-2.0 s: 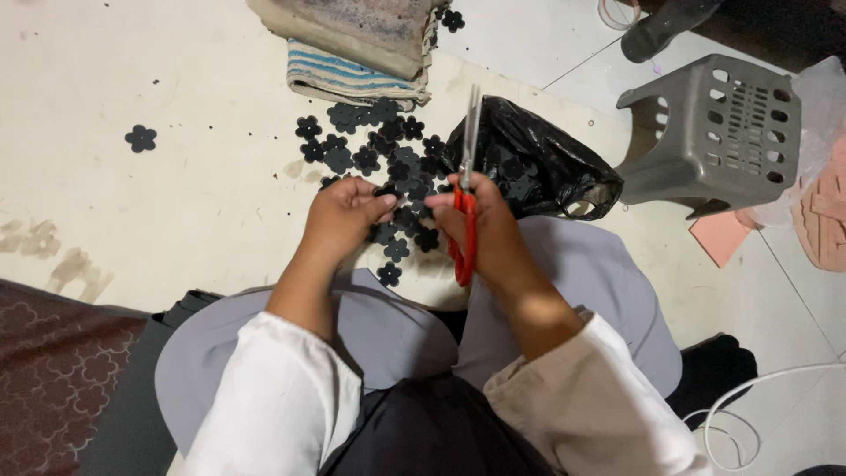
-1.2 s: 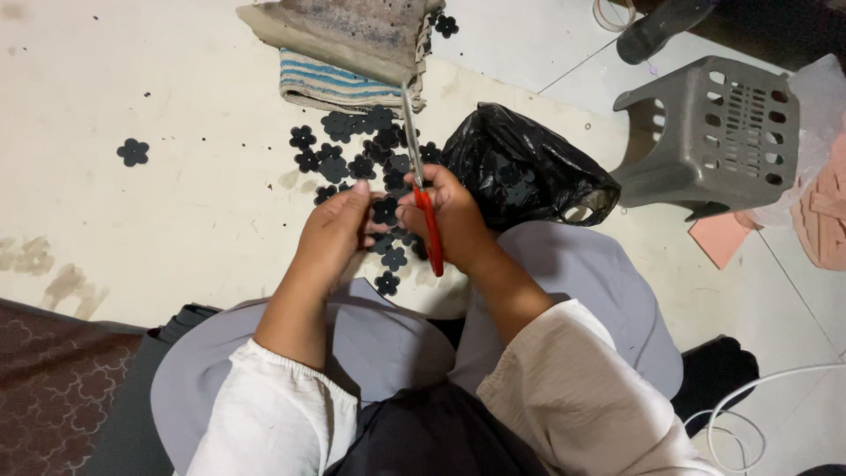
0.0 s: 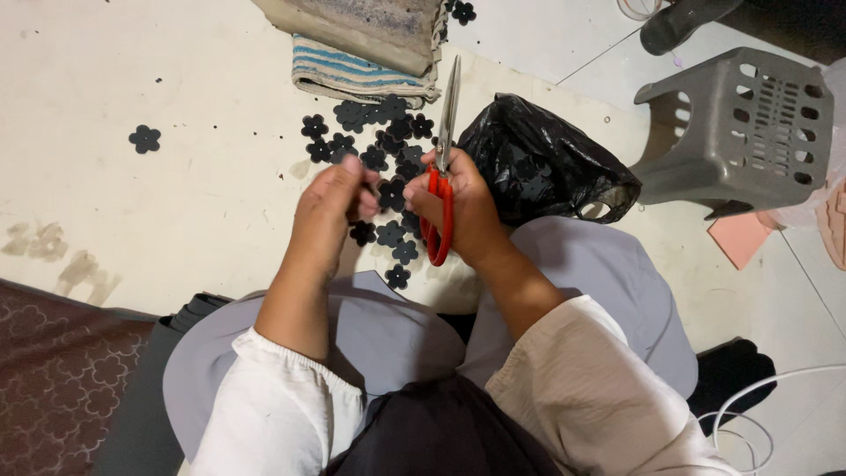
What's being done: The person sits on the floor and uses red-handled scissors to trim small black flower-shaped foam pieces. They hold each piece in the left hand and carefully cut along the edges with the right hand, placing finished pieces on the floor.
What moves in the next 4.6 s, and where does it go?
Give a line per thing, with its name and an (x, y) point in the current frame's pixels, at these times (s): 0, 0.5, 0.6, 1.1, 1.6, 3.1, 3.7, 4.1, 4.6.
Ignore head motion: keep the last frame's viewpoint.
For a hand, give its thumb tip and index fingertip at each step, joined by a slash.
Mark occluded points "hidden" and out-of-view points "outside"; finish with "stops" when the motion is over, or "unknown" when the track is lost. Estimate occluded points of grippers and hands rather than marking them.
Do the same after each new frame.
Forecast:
red-handled scissors: (442, 165) (445, 167) (448, 165) (443, 166) (443, 166) (446, 163) (448, 161) (443, 161) (458, 160)
left hand: (363, 172)/(375, 181) (375, 199)/(378, 190) (372, 187)/(371, 174) (368, 174)/(381, 186) (383, 188)/(386, 190) (369, 181)/(385, 186) (401, 200)/(393, 200) (383, 176)/(389, 195) (399, 201)/(397, 196)

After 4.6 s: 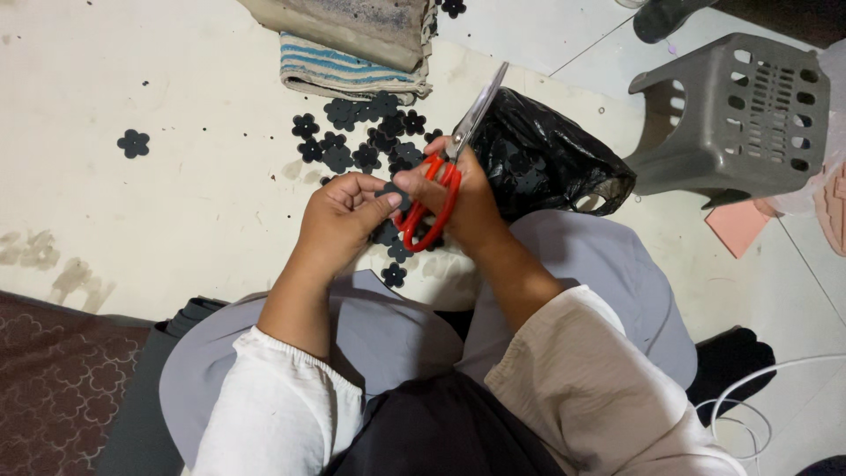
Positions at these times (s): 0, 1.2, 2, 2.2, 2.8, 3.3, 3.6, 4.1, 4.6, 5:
red-handled scissors: (451, 156) (424, 168) (503, 135) (555, 129) (457, 149) (415, 162) (415, 165) (409, 175) (430, 168) (419, 171)
black foam flower: hidden hidden (350, 185) (350, 185) (350, 186) (374, 195) (368, 194) (368, 211) (378, 212) (377, 202)
left hand: (392, 199)/(390, 194) (377, 175)/(382, 187) (330, 167)/(334, 145) (332, 181)/(338, 149) (352, 175)/(342, 172) (360, 192)/(356, 173) (376, 201)/(371, 190) (349, 178)/(366, 199) (372, 192)/(375, 200) (371, 190)/(371, 194)
right hand: (408, 178)/(428, 153) (396, 207)/(406, 169) (480, 152)/(496, 122) (523, 153)/(561, 125) (435, 172)/(456, 135) (384, 192)/(396, 157) (387, 196)/(396, 164) (384, 210)/(393, 173) (389, 203)/(407, 171) (388, 211)/(402, 171)

